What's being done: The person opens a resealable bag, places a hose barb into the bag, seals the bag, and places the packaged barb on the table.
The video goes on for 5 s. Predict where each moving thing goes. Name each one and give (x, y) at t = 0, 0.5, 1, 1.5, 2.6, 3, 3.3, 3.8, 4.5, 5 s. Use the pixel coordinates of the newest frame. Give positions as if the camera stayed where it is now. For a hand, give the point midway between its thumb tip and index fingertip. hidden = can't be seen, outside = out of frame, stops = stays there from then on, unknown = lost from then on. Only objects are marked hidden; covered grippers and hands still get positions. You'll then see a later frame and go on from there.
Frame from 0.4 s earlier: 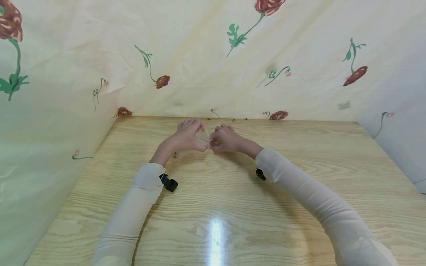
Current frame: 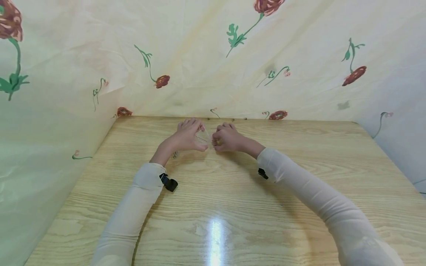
tiny metal hose barb: (214, 145) (218, 145) (222, 143) (221, 138) (217, 132) (214, 132) (212, 132) (210, 133) stops
right hand: (224, 148) (228, 148) (231, 145) (229, 138) (224, 132) (222, 132) (220, 133) (219, 134) stops

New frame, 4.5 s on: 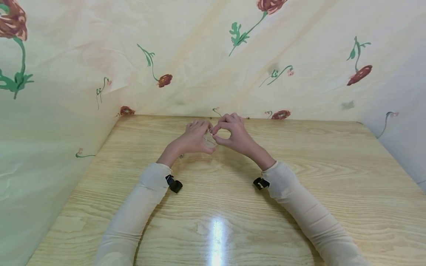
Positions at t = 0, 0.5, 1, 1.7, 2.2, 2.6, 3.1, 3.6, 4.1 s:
right hand: (220, 136) (220, 136) (220, 137) (220, 138) (221, 137) (224, 133) (232, 126) (242, 125) (250, 123)

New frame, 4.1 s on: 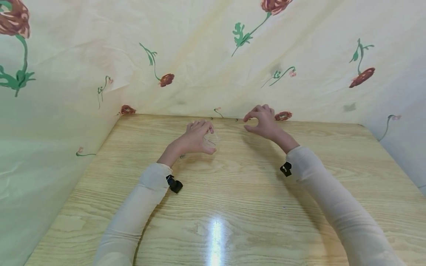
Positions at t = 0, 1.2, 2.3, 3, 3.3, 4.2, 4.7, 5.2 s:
right hand: (252, 124) (255, 122) (256, 122) (256, 123) (257, 123) (259, 125) stops

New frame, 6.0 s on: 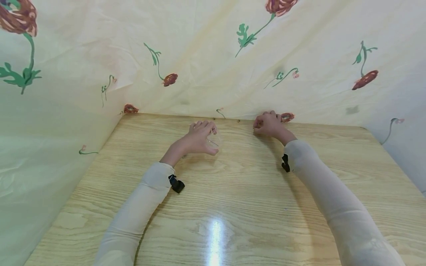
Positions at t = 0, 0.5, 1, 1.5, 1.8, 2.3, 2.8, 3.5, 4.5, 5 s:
tiny metal hose barb: (254, 128) (254, 128) (254, 125) (253, 123) (252, 122) (246, 123) (240, 124) (233, 127) (230, 130) (227, 131)
right hand: (262, 130) (263, 130) (263, 126) (262, 124) (260, 123) (254, 125) (247, 125) (241, 128) (238, 130) (236, 132)

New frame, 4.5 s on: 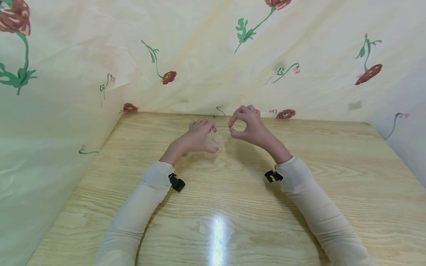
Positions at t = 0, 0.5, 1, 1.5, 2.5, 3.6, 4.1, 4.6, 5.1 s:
tiny metal hose barb: (230, 128) (227, 129) (226, 130) (222, 132) (219, 135) (218, 136) (218, 136) (218, 136) hidden
right hand: (238, 128) (236, 129) (234, 130) (230, 133) (227, 136) stops

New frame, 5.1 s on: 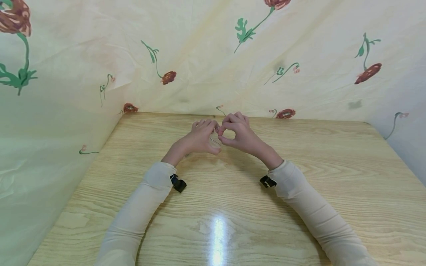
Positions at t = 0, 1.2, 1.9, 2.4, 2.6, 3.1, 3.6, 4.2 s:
right hand: (227, 138) (228, 133) (233, 127) (239, 123) (241, 121) (245, 118) (249, 118) (249, 120)

